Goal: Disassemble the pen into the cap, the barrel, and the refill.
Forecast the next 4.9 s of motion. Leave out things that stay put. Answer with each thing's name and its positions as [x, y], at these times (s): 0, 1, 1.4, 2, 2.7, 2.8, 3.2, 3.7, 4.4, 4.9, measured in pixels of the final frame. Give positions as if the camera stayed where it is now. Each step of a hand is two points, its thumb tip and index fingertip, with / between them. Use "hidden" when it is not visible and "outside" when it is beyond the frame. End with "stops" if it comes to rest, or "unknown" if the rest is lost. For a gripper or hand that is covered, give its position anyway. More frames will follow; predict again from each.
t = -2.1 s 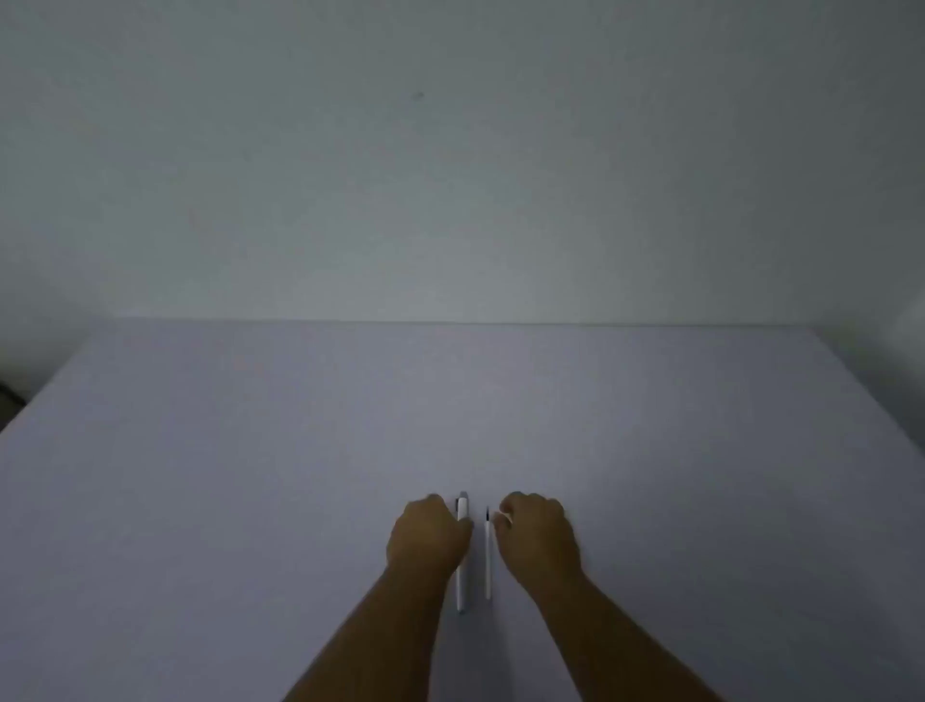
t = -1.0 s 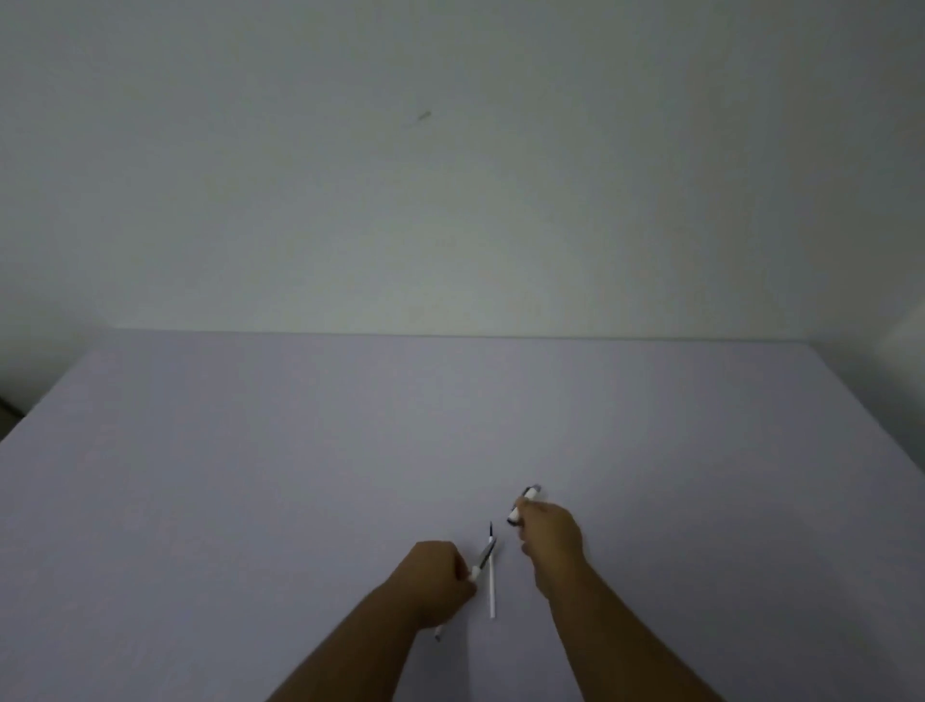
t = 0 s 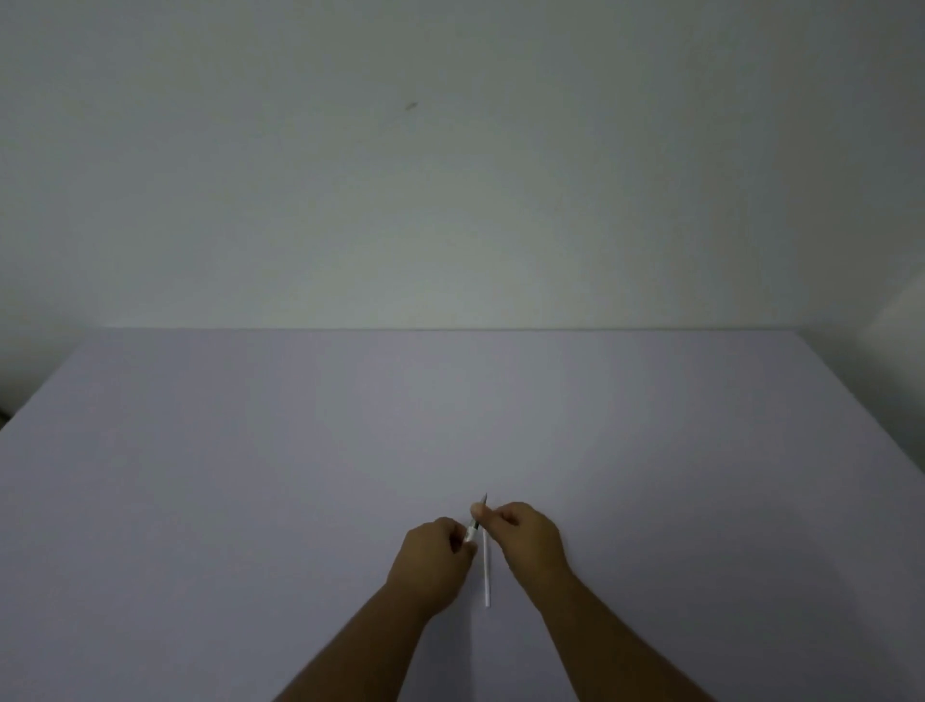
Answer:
white pen barrel: [467, 541] [477, 533] [477, 533] [477, 534] [480, 528] [481, 524] [481, 521] [479, 516] [465, 536] [468, 545]
silver pen tip section: [480, 514] [489, 511] [493, 511] [493, 510] [497, 500] [497, 495] [494, 495] [504, 479] [523, 541] [518, 546]
left hand: [470, 530]/[468, 536] [477, 520]/[472, 525] [478, 522]/[473, 527] [479, 520]/[474, 526] [480, 515]/[476, 524] [481, 511]/[476, 521] [482, 508]/[477, 516] [480, 507]/[476, 515] [465, 530]/[473, 521] [468, 541]/[474, 530]
right hand: [475, 503]/[491, 530] [481, 498]/[485, 513] [485, 502]/[486, 514] [478, 501]/[485, 515] [491, 504]/[482, 506] [494, 500]/[480, 490] [487, 484]/[487, 490] [498, 483]/[489, 466] [530, 540]/[525, 542] [525, 532]/[523, 532]

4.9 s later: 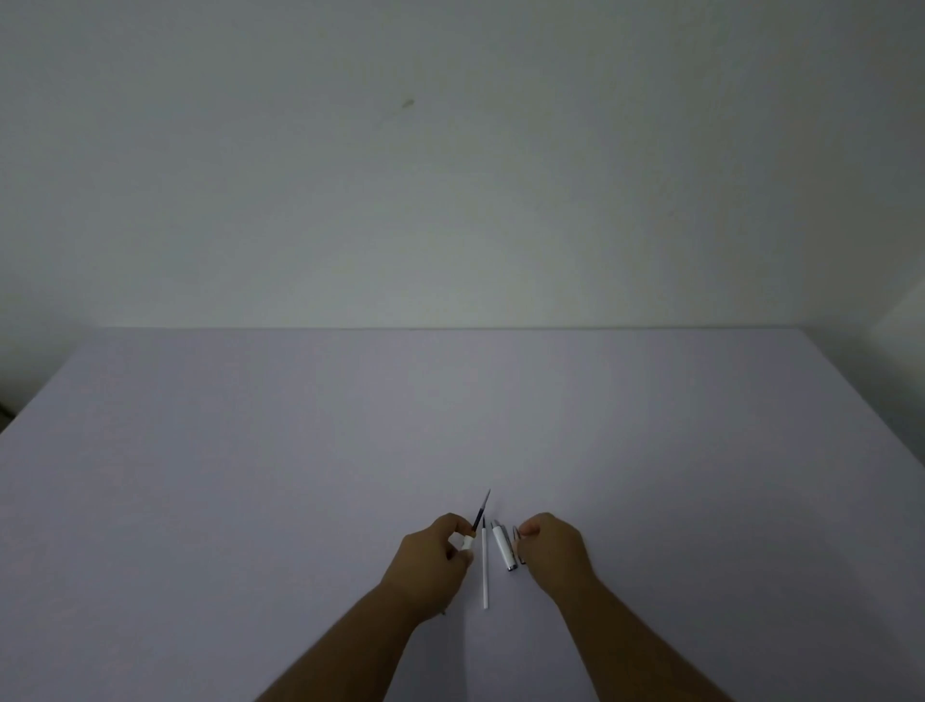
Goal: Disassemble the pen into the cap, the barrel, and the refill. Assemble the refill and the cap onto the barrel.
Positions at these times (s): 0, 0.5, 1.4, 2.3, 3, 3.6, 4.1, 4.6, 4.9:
white pen barrel: [467, 546] [485, 547] [460, 541] [441, 548] [480, 541] [464, 539] [473, 533] [472, 538] [474, 541]
silver pen tip section: [517, 546] [520, 547] [520, 547] [520, 547] [520, 547] [517, 502] [515, 462] [496, 489] [487, 504]
white refill with black tip: [484, 563] [484, 563] [484, 563] [474, 517] [492, 526] [475, 517] [485, 512] [482, 518] hidden
clear refill with dark ink: [477, 522] [498, 518] [531, 551] hidden [535, 569] stops
left hand: [467, 541]/[474, 530] [487, 542]/[492, 527] [463, 533]/[456, 553] [443, 548]/[442, 541] [483, 540]/[482, 536] [467, 541]/[473, 523] [476, 532]/[480, 513] [476, 537]/[475, 530] [480, 537]/[482, 532]
right hand: [525, 532]/[523, 532] [493, 519]/[490, 523] [528, 530]/[548, 549] [476, 518]/[476, 528] [498, 492]/[496, 502] [520, 523]/[529, 535] [521, 451]/[513, 462] [495, 478]/[488, 483] [488, 496]/[480, 497]

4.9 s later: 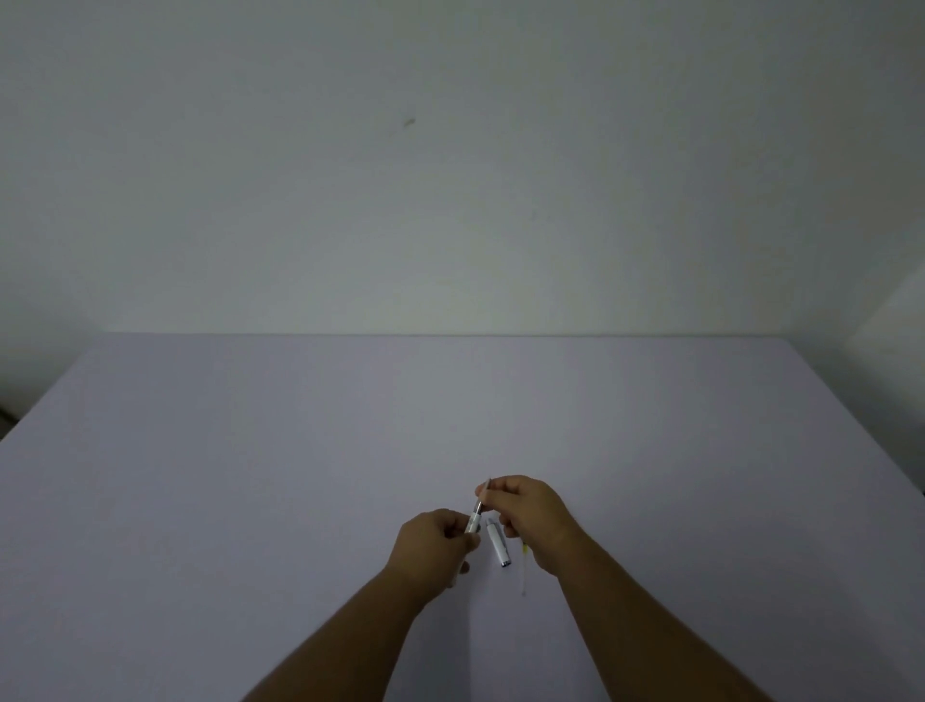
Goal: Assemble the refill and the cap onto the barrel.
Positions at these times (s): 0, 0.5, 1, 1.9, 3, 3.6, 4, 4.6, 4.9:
white pen barrel: [468, 536] [471, 527] [475, 527] [477, 527] [469, 532] [450, 536] [462, 534] [458, 540] [451, 557]
white pen cap with clip: [499, 543] [499, 543] [499, 543] [499, 543] [499, 543] [487, 504] [480, 475] [467, 497] [451, 508]
silver pen tip section: [481, 499] [483, 498] [490, 501] [489, 502] [477, 499] [458, 502] [471, 505] hidden hidden
clear refill with dark ink: [525, 551] [525, 551] [525, 551] [525, 551] [525, 551] [525, 551] [525, 551] [525, 551] [518, 518]
left hand: [474, 531]/[476, 527] [477, 525]/[478, 524] [481, 527]/[481, 527] [481, 530]/[481, 530] [474, 533]/[472, 532] [459, 537]/[455, 534] [471, 534]/[468, 531] [466, 536]/[461, 534] [462, 546]/[455, 542]
right hand: [482, 493]/[475, 493] [477, 473]/[479, 491] [475, 477]/[491, 500] [477, 481]/[491, 505] [479, 472]/[483, 491] [488, 482]/[490, 501] [481, 462]/[474, 471] [482, 478]/[478, 492] [528, 533]/[531, 528]

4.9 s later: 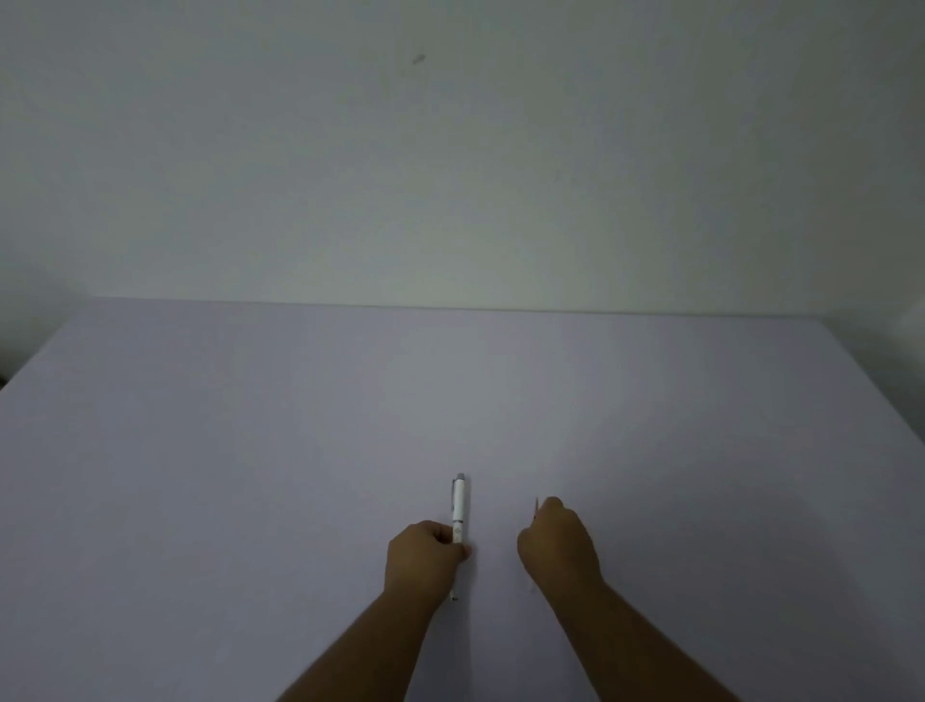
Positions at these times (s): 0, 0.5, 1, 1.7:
clear refill with dark ink: [535, 521] [496, 529] stops
right hand: [540, 526]/[542, 520] [501, 525]/[502, 522] [490, 524]/[496, 524] [507, 509]/[506, 526]

